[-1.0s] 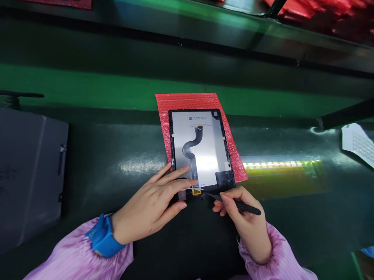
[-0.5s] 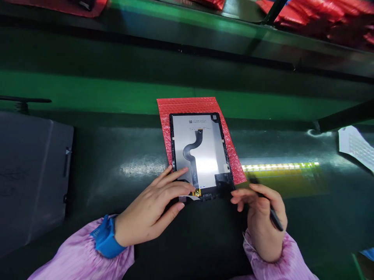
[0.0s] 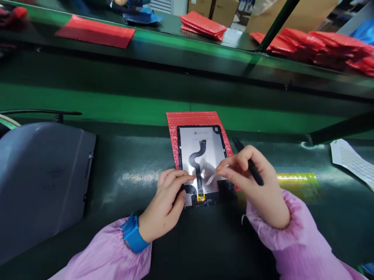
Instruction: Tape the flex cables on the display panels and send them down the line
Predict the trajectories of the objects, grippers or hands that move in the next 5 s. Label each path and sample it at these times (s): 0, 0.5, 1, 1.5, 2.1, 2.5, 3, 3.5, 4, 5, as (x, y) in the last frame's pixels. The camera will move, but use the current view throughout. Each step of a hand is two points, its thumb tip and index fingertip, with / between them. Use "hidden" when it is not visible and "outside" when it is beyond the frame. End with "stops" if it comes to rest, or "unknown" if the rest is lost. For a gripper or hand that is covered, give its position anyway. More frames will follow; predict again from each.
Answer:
black tweezers: (250, 163) (208, 149) (207, 147) (238, 135) (212, 101) (263, 129) (307, 192) (291, 197) (298, 200) (278, 128)
display panel with flex cable: (204, 164) (202, 166) (202, 165) (203, 164) (186, 103) (78, 90) stops
red bubble bag: (199, 149) (199, 149) (199, 149) (200, 150) (180, 98) (81, 85) stops
white tape strip: (212, 178) (183, 160) (184, 160) (169, 79) (169, 79) (169, 79) hidden hidden hidden hidden
left hand: (179, 190)/(197, 182) (174, 179)/(186, 174) (181, 180)/(190, 172) (186, 183)/(186, 166) (173, 146)/(170, 132) (184, 159)/(194, 151) (235, 215)/(251, 207) (224, 204)/(244, 198) (225, 205)/(240, 198) (223, 210)/(245, 202)
right hand: (216, 172)/(242, 175) (191, 160)/(206, 158) (190, 157)/(205, 157) (224, 132)/(235, 135) (201, 99)/(212, 100) (275, 123)/(255, 128) (299, 181)/(290, 177) (279, 188)/(274, 191) (280, 187)/(277, 196) (276, 126)/(272, 124)

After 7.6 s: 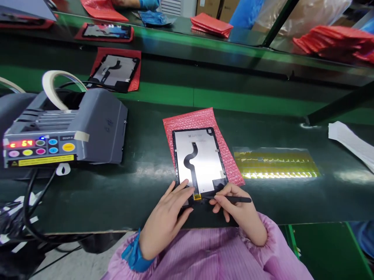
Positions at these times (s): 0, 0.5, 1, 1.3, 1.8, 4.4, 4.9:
display panel with flex cable: (199, 163) (199, 163) (199, 162) (198, 162) (198, 162) (239, 138) (239, 138)
left hand: (189, 206)/(195, 190) (190, 207)/(195, 189) (190, 207)/(196, 190) (190, 206)/(196, 190) (188, 207)/(199, 199) unknown

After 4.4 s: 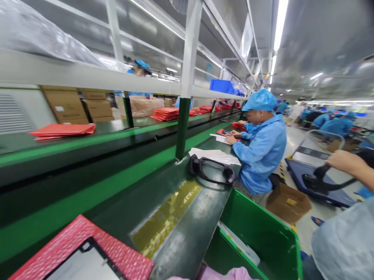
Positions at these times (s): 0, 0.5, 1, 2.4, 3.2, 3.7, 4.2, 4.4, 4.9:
black tweezers: hidden hidden outside outside outside outside (130, 245) (118, 278) (87, 205)
display panel with flex cable: (85, 267) (85, 267) (85, 267) (85, 267) outside outside outside outside outside
red bubble bag: (82, 253) (82, 253) (82, 253) (82, 253) (82, 253) (82, 253) outside outside outside

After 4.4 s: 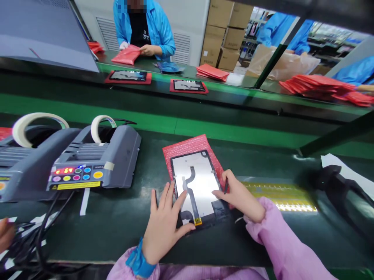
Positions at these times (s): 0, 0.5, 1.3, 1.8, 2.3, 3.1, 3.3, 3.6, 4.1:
black tweezers: (226, 185) (216, 126) (198, 173) (204, 182) (277, 196) (272, 187) (274, 187) (274, 186) (281, 187)
display panel with flex cable: (199, 187) (196, 122) (188, 106) stops
red bubble bag: (198, 176) (196, 116) (191, 105) stops
white tape strip: (85, 201) (85, 201) (78, 209) (168, 193) (199, 195) (241, 197) (243, 197) stops
left hand: (194, 222)/(185, 191) (180, 209)/(181, 189) (72, 223)/(78, 221) (163, 219)/(165, 207) unknown
right hand: (214, 190)/(224, 185) (208, 123)/(211, 124) (194, 175)/(192, 176) (200, 183)/(195, 182) (266, 193)/(274, 195) (260, 178)/(260, 183) (261, 178)/(261, 184) (261, 177)/(260, 184) (269, 178)/(265, 185)

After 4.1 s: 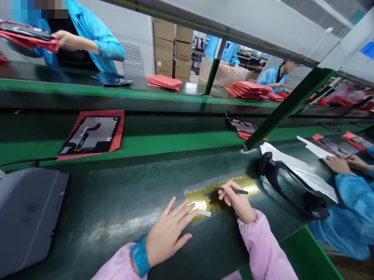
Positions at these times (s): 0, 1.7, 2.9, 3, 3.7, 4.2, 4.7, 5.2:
black tweezers: (234, 191) hidden (235, 175) (221, 182) (233, 190) (190, 195) (205, 233) (195, 238)
display panel with flex cable: (242, 126) hidden (174, 184) (171, 185) (188, 194) (160, 213) (149, 224) (152, 217)
red bubble bag: (247, 132) hidden (196, 182) (189, 184) (170, 220) (164, 207) stops
white tape strip: (205, 213) (153, 169) (139, 167) (135, 170) (119, 177) (100, 194) (152, 242) (154, 236)
small yellow tape piece: hidden hidden hidden hidden hidden hidden (176, 226) (164, 245)
left hand: (187, 232)/(200, 211) (155, 184)/(154, 173) (156, 190)/(143, 172) (155, 193)/(139, 176) (148, 204)/(123, 189) (123, 225)/(103, 210) (146, 279)/(153, 250) (151, 271)/(157, 244)

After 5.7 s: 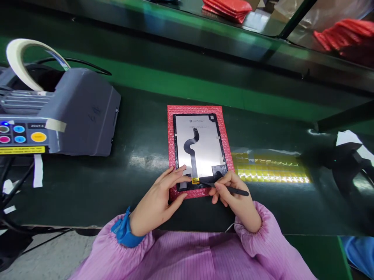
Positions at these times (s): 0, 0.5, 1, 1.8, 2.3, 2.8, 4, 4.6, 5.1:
black tweezers: (228, 189) (227, 188) (227, 188) (232, 162) (203, 142) (201, 136) (231, 83) (277, 158) (283, 178)
display panel with flex cable: (200, 151) (199, 150) (199, 150) (198, 151) (195, 150) (194, 148) (202, 75) (204, 50) (204, 50)
red bubble bag: (199, 150) (199, 150) (199, 150) (199, 150) (199, 150) (199, 150) (202, 79) (202, 55) (202, 55)
white tape strip: (188, 173) (188, 173) (192, 176) (199, 171) (185, 148) (185, 148) hidden hidden hidden
white tape strip: (38, 170) (38, 170) (38, 170) (38, 170) (38, 170) (38, 170) (38, 170) (91, 172) (226, 165)
left hand: (184, 193)/(193, 179) (184, 193)/(194, 179) (182, 194)/(192, 175) (184, 194)/(197, 179) (169, 168)/(181, 160) (180, 169)/(188, 159) (88, 185)/(109, 169) (89, 178)/(108, 188) (211, 177)/(228, 168)
right hand: (215, 182)/(220, 188) (214, 182)/(219, 188) (213, 182)/(219, 189) (202, 177)/(224, 169) (184, 149)/(200, 147) (183, 142)/(198, 139) (216, 79)/(234, 80) (267, 148)/(267, 152) (280, 169)/(268, 162)

